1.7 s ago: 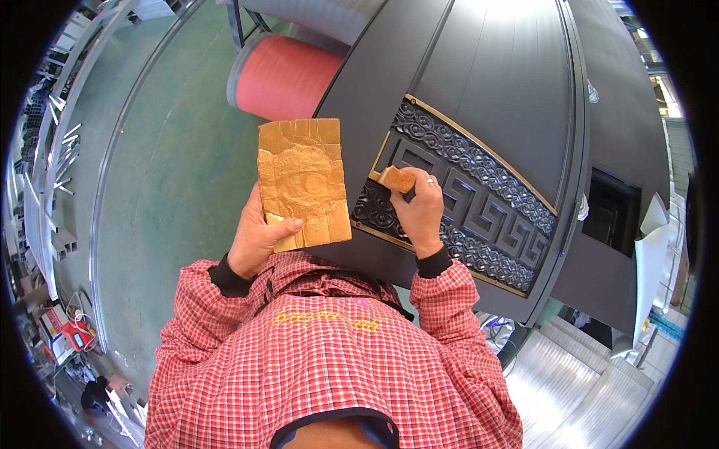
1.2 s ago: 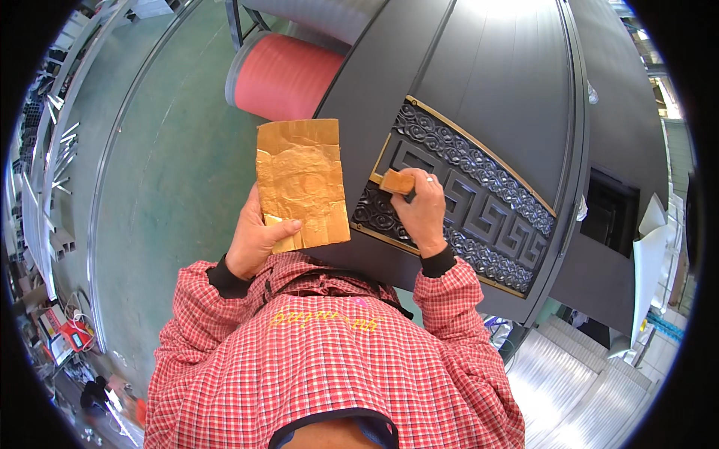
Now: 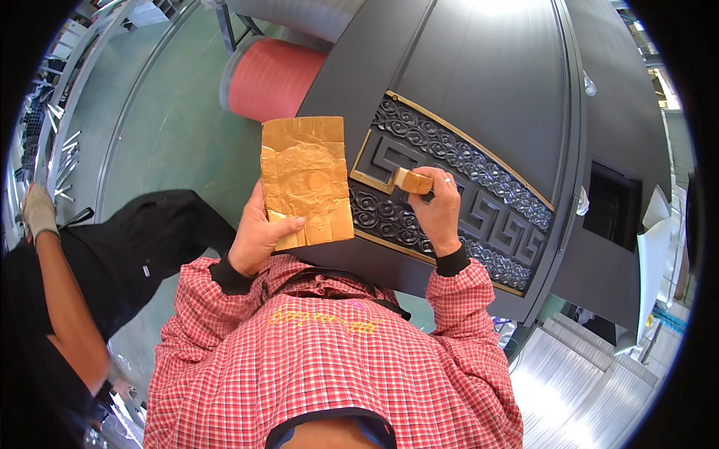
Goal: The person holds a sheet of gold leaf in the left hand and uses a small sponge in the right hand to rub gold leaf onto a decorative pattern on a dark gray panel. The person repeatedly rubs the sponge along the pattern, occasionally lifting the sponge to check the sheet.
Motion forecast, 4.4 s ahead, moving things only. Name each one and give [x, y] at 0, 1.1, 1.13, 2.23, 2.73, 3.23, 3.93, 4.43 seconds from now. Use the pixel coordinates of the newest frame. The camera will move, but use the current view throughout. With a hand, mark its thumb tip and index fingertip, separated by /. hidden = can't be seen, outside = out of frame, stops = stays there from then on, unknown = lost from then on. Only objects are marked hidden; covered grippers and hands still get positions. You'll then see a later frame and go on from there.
gold-coated cardboard sheet: [307, 182] [333, 194] [333, 195] [303, 189] stops
small gold-stained sponge: [413, 182] [360, 205] [368, 199] [403, 188] [405, 164] [395, 154] [393, 151] [400, 134]
left hand: [304, 219]/[290, 169] [325, 231]/[315, 179] [325, 231]/[315, 179] [298, 224]/[284, 177] stops
right hand: [411, 192]/[415, 176] [375, 205]/[373, 180] [375, 206]/[373, 182] [413, 192]/[410, 174] [413, 169]/[407, 152] [400, 164]/[395, 147] [398, 159]/[398, 141] [407, 141]/[407, 124]

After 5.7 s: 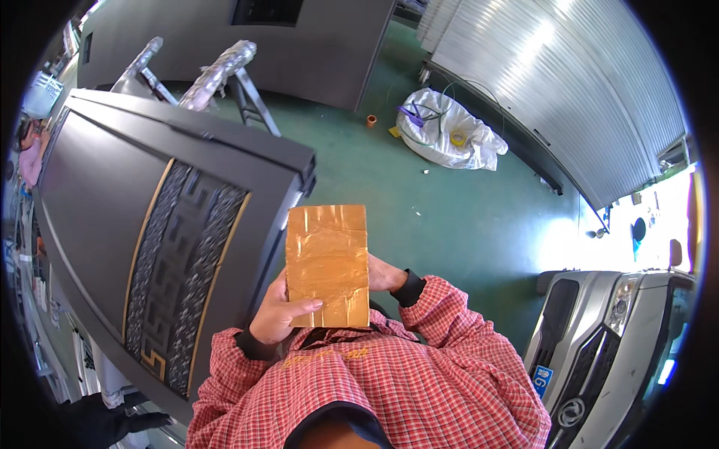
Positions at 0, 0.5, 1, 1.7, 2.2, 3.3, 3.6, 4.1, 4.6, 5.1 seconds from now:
gold-coated cardboard sheet: [328, 266] [383, 140] [355, 124] [346, 138] [357, 131] [365, 121] [365, 121] [361, 124] stops
small gold paint cup: [372, 120] [372, 120] [372, 120] [372, 125] [375, 109] [367, 107] [367, 107] [369, 106] [373, 122] [379, 125]
left hand: [318, 301]/[311, 259] [382, 157]/[371, 142] [364, 130]/[349, 129] [354, 143]/[342, 143] [364, 136]/[353, 135] [372, 127]/[360, 125] [371, 127]/[360, 125] [367, 130]/[355, 129] stops
right hand: [335, 277]/[318, 256] [408, 152]/[409, 145] [385, 135]/[391, 124] [366, 132]/[372, 125] [378, 121]/[375, 107] [377, 114]/[367, 106] [377, 115]/[368, 105] [377, 117]/[369, 105] [372, 134]/[373, 126] [386, 152]/[393, 141]

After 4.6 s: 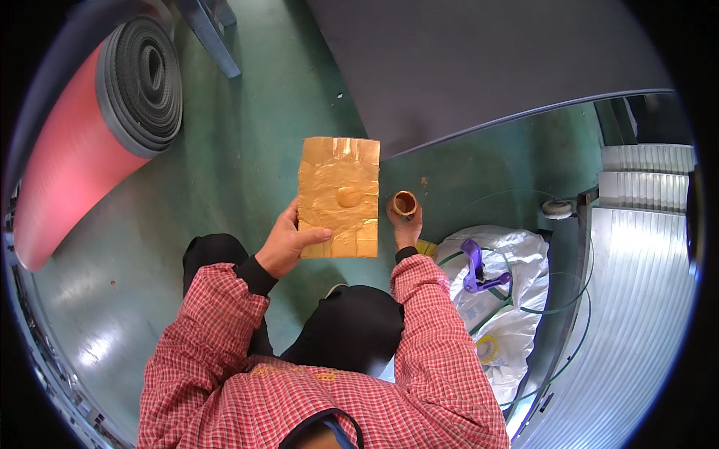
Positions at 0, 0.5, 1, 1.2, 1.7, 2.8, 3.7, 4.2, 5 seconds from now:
gold-coated cardboard sheet: [339, 198] [347, 201] [354, 244] [384, 315] hidden hidden hidden hidden hidden
small gold paint cup: [404, 204] [407, 223] [407, 223] [407, 223] [407, 223] [407, 223] hidden hidden hidden
left hand: [330, 232]/[322, 191] [334, 237]/[329, 193] [324, 328]/[317, 226] outside/[314, 274] unknown
right hand: [387, 209]/[407, 196] [380, 251]/[412, 243] [370, 216]/[353, 201] [392, 246]/[369, 208] unknown

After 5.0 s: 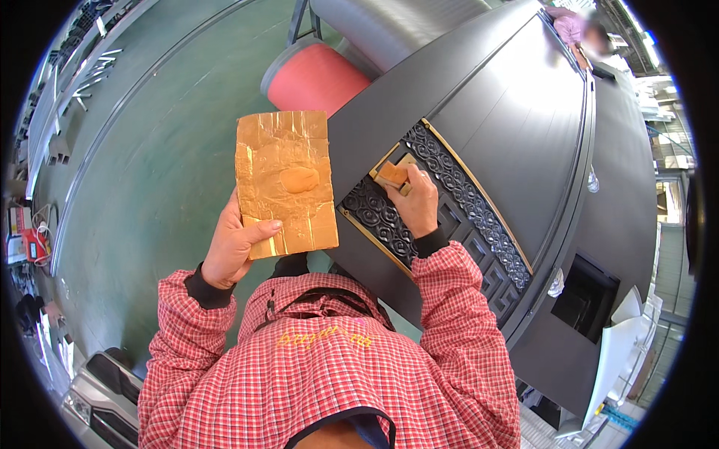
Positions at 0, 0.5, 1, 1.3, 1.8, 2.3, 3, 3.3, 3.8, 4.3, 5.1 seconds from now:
gold-coated cardboard sheet: [285, 183] [304, 169] [307, 166] [308, 165] [310, 163] [311, 162] [320, 164] [344, 176] [361, 184] [336, 171] hidden
small gold-stained sponge: [392, 175] [389, 180] [407, 198] [407, 199] [386, 177] [384, 178] [412, 196] [429, 187] [431, 187] [431, 183] [418, 181]
left hand: [277, 224]/[267, 176] [293, 208]/[285, 162] unknown
right hand: [388, 186]/[398, 170] [387, 191]/[396, 174] [406, 208]/[414, 193] [405, 207]/[414, 192] [384, 185]/[392, 171] [384, 188]/[393, 172] [409, 203]/[418, 188] [420, 199]/[437, 178] [432, 197]/[440, 175] [427, 191]/[437, 175] [420, 188]/[424, 169]

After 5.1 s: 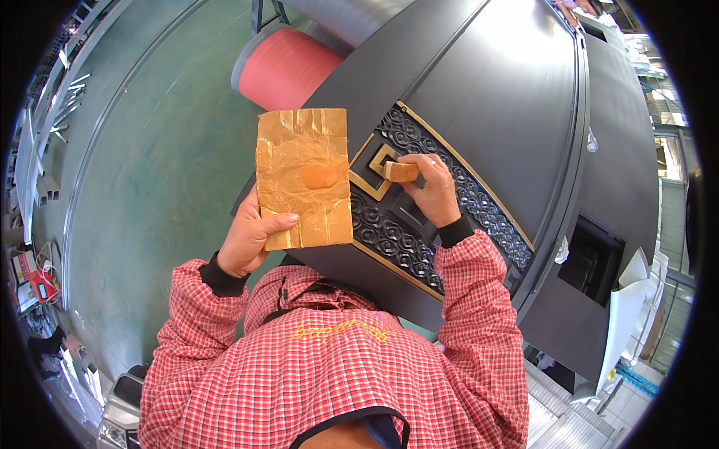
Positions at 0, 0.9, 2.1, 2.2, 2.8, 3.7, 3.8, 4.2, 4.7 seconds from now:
gold-coated cardboard sheet: hidden [302, 178] [304, 178] [304, 178] [316, 178] [316, 174] [316, 174] [314, 174] hidden
small gold-stained sponge: [401, 172] [394, 159] [405, 138] [406, 137] [429, 133] [424, 145] [417, 146] [410, 154] [409, 152]
right hand: [404, 178]/[407, 159] [396, 170]/[392, 150] [403, 150]/[407, 130] [405, 149]/[408, 130] [422, 147]/[434, 124] [425, 155]/[424, 133] [416, 155]/[415, 136] [415, 163]/[409, 146] [412, 159]/[405, 142]

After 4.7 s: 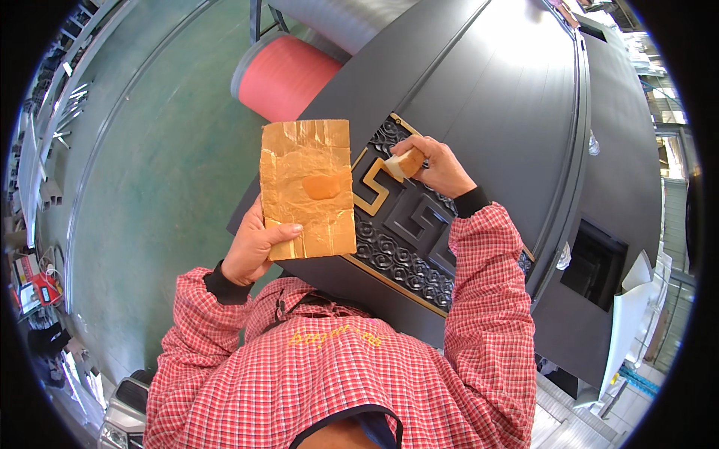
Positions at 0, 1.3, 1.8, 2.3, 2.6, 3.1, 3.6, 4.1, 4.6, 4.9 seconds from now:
gold-coated cardboard sheet: hidden [312, 190] [313, 191] [312, 191] [311, 191] [312, 192] [315, 194] [328, 200] [334, 203] [311, 188]
small gold-stained sponge: [404, 164] [422, 191] [417, 199] [409, 212] [410, 214] [417, 212] [402, 224] [433, 202] [387, 213] [417, 171]
right hand: [407, 171]/[401, 154] [425, 199]/[431, 180] [421, 207]/[427, 192] [417, 215]/[422, 199] [413, 222]/[417, 206] [412, 225]/[416, 209] [410, 230]/[412, 212] [420, 215]/[439, 193] [399, 218]/[399, 192] [415, 178]/[420, 161]

